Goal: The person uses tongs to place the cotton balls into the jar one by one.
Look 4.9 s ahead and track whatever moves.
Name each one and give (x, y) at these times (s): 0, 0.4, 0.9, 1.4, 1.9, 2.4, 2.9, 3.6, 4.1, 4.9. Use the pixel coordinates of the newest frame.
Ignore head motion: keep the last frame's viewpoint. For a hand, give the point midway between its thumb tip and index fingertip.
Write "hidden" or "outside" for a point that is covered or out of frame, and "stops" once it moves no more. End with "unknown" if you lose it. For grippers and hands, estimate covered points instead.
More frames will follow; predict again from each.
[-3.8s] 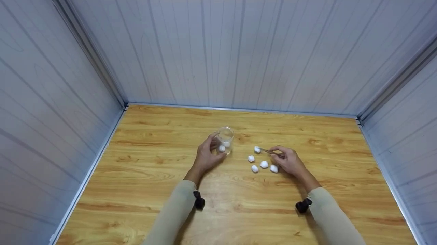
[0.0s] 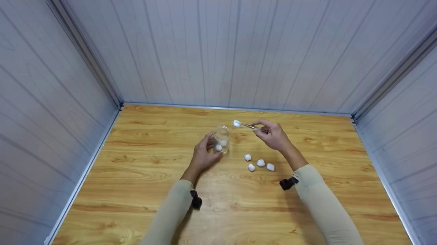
metal tweezers: (249, 127) (244, 126) (239, 126) (238, 126) (242, 128) (246, 130) (252, 132) (258, 134) (265, 140) (271, 148)
white cotton ball: (236, 123) (231, 124) (226, 124) (218, 143) stops
right hand: (249, 127) (244, 126) (239, 127) (239, 127) (244, 128) (248, 131) (253, 133) (259, 136) (265, 141) (272, 150)

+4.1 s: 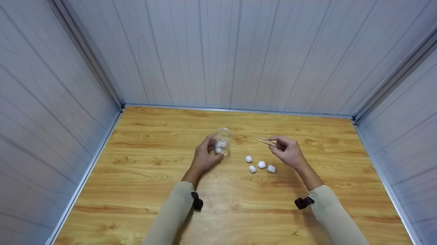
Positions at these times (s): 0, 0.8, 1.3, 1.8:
metal tweezers: (266, 142) (272, 150) (273, 157) (275, 162)
right hand: (266, 143) (273, 152) (273, 158) (275, 164)

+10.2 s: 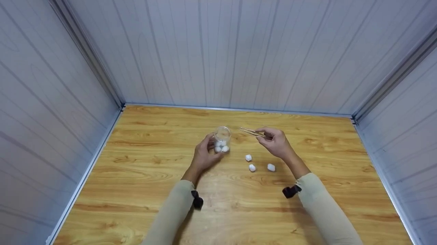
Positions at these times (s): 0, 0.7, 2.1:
metal tweezers: (253, 132) (261, 139) (260, 155)
right hand: (253, 134) (261, 140) (260, 156)

